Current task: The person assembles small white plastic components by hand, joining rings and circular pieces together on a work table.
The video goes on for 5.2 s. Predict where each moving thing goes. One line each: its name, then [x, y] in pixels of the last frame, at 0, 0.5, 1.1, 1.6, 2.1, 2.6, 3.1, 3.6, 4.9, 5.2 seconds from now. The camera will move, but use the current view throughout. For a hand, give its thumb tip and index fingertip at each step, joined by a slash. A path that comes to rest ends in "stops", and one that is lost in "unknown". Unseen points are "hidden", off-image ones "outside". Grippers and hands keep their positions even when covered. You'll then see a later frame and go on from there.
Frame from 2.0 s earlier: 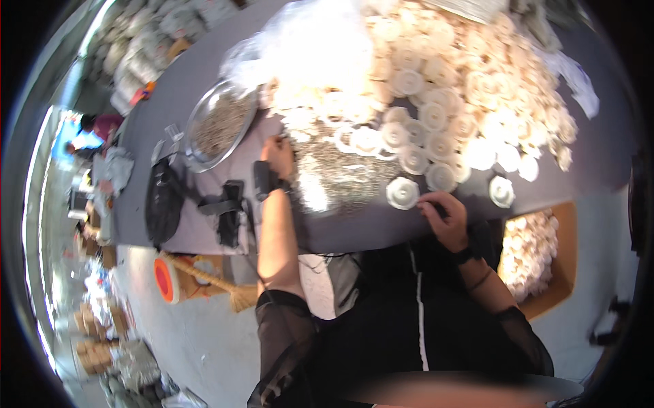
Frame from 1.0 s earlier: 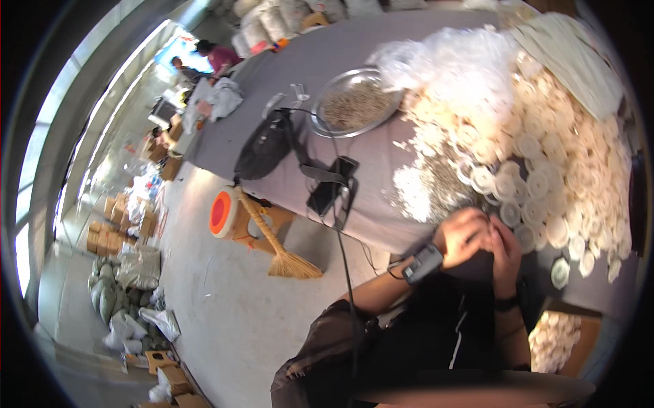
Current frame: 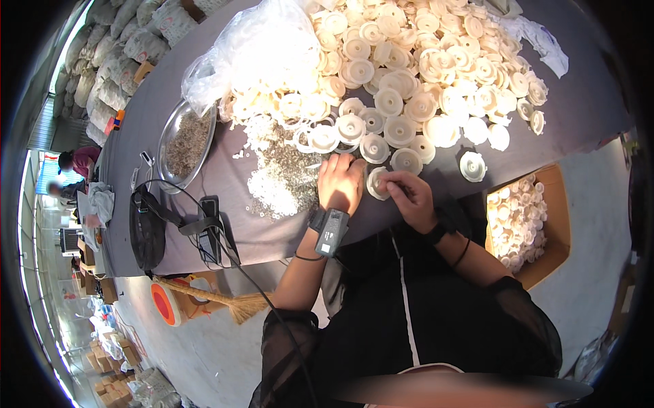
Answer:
white plastic disc cap: hidden hidden hidden hidden hidden hidden [329, 86] [336, 97] [370, 187] [375, 188]
small white plastic pin: [382, 181] [361, 177] [372, 178] [356, 182] [355, 194] [384, 170] [393, 173] [398, 164] hidden hidden
left hand: [360, 171]/[363, 163] [362, 185]/[358, 178] [278, 190]/[272, 186] [338, 197]/[339, 191] [332, 192]/[344, 194] [348, 164]/[346, 167] [342, 92]/[327, 74] [329, 109]/[331, 97] [367, 198]/[359, 170] [371, 202]/[364, 173]
right hand: [390, 184]/[382, 179] [369, 182]/[361, 170] [375, 184]/[374, 174] [366, 183]/[358, 177] [365, 191]/[355, 190] [392, 173]/[383, 165] [401, 177]/[394, 169] [405, 170]/[398, 159] [380, 197]/[384, 176] [379, 201]/[378, 173]

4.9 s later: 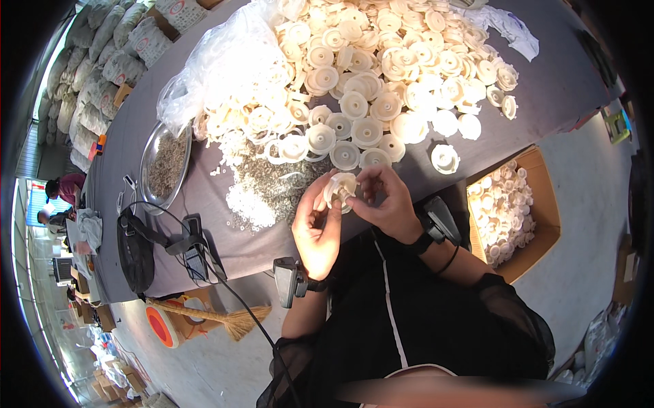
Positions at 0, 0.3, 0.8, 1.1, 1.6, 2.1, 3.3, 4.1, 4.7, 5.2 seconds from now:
white plastic disc cap: [340, 191] [345, 192] [348, 196] [365, 183] [368, 184] [334, 229] [342, 232] [326, 175] [321, 133] [321, 133]
left hand: [338, 202]/[327, 175] [342, 206]/[331, 177] [343, 209]/[336, 183] [308, 216]/[288, 190] [226, 198]/[222, 195] [318, 218]/[317, 211] [340, 256]/[334, 221] [313, 183]/[316, 174] [235, 201]/[232, 195] [248, 209]/[245, 203]
right hand: [351, 200]/[354, 179] [351, 204]/[348, 177] [351, 200]/[349, 182] [363, 182]/[357, 171] [365, 185]/[357, 172] [341, 227]/[339, 216] [351, 233]/[347, 220] [359, 195]/[357, 171] [358, 196]/[355, 192] [353, 203]/[349, 199]

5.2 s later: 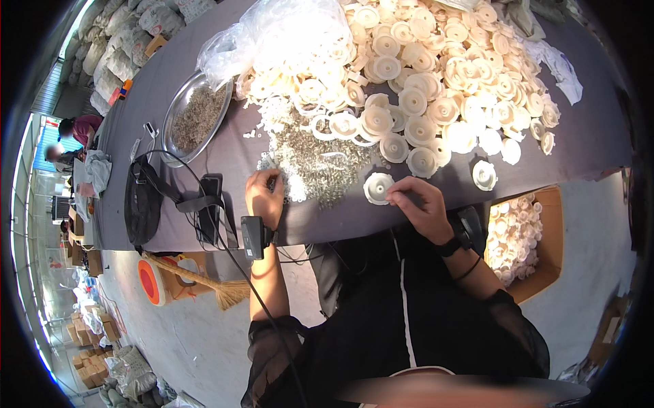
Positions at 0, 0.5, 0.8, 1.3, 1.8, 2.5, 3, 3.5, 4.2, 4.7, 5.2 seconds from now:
small white plastic pin: hidden hidden hidden hidden hidden hidden hidden [297, 163] [365, 176] [367, 176] [372, 179]
left hand: [277, 180]/[276, 173] [276, 178]/[267, 162] [280, 178]/[268, 163] [291, 177]/[280, 162] [278, 167]/[270, 157] [277, 166]/[273, 158] [252, 176]/[252, 172] [294, 172]/[292, 163] [351, 173]/[349, 162] [348, 172]/[353, 162] [363, 172]/[367, 161]
right hand: [394, 197]/[391, 192] [378, 212]/[363, 177] [338, 306]/[302, 286] [326, 347]/[314, 324] [365, 275]/[330, 242] [357, 174]/[351, 160] [341, 183]/[335, 173] [347, 182]/[338, 170] [371, 184]/[368, 177] [372, 183]/[373, 178] [377, 187]/[378, 179]

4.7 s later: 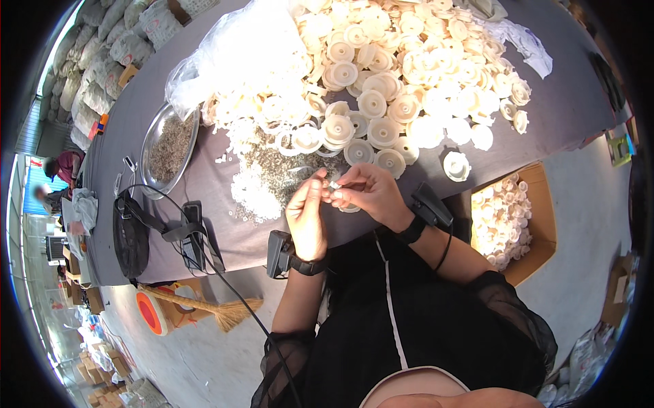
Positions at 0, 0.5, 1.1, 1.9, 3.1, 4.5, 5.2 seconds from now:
white plastic disc cap: hidden hidden hidden hidden [334, 165] [379, 170] [346, 206]
small white plastic pin: [334, 186] [340, 188] [349, 177] [362, 168] [344, 182] hidden hidden
left hand: [315, 184]/[320, 173] [330, 182]/[332, 170] [341, 175]/[345, 164] [345, 159]/[346, 142] [331, 182]/[318, 166] [223, 207]/[220, 203] [240, 192]/[236, 189]
right hand: [340, 191]/[340, 186] [346, 195]/[346, 186] [355, 188]/[358, 180] [365, 174]/[363, 163] [351, 188]/[346, 177] [383, 170]/[369, 159] [350, 211]/[354, 198]

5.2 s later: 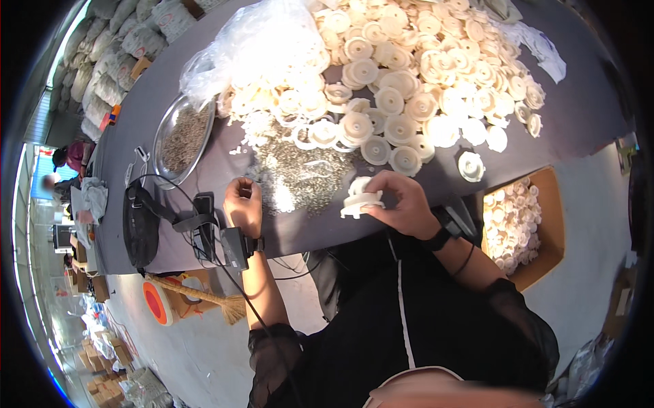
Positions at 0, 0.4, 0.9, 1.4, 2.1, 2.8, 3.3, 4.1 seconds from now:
white plastic disc cap: [362, 203] [353, 215] [329, 216] [331, 229] [359, 237] [366, 236] [362, 223] [343, 203]
left hand: [254, 185]/[250, 182] [242, 184]/[239, 182] [314, 198]/[314, 190] [327, 218]/[324, 211] [345, 228]/[351, 218] [360, 251]/[354, 226] [360, 236]/[355, 213] [241, 155]/[239, 151]
right hand: [366, 208]/[371, 195] [362, 221]/[366, 207] [342, 224]/[345, 210] [349, 238]/[348, 221] [370, 237]/[367, 223] [375, 232]/[375, 223] [370, 227]/[367, 212] [373, 174]/[376, 143]

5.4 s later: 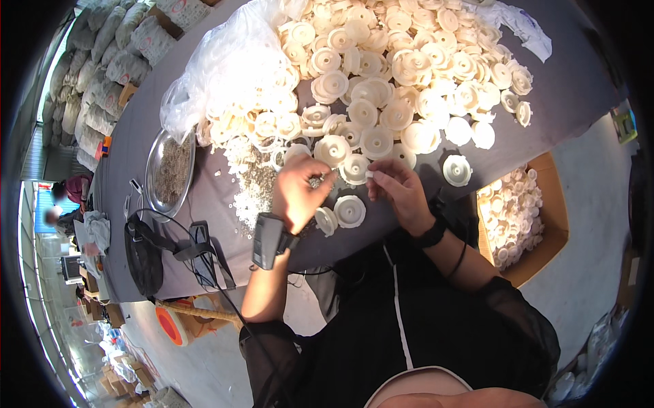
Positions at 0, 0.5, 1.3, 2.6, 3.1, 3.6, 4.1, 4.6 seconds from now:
small white plastic pin: [369, 174] [370, 177] [371, 177] [345, 181] stops
small metal spring: hidden hidden [344, 188] [339, 183] [340, 185] [333, 184] [331, 187] [336, 190]
left hand: [329, 177]/[326, 174] [326, 191]/[322, 186] [340, 191]/[336, 184] [336, 187]/[337, 175] [335, 191]/[333, 178] [325, 190]/[327, 179] [322, 193]/[324, 184] [329, 197]/[329, 187]
right hand: [377, 174]/[368, 168] [378, 177]/[370, 172] [378, 178]/[369, 172] [352, 183]/[348, 176] [352, 190]/[347, 180] [351, 188]/[346, 180] [350, 191]/[345, 180] [348, 191]/[342, 184]

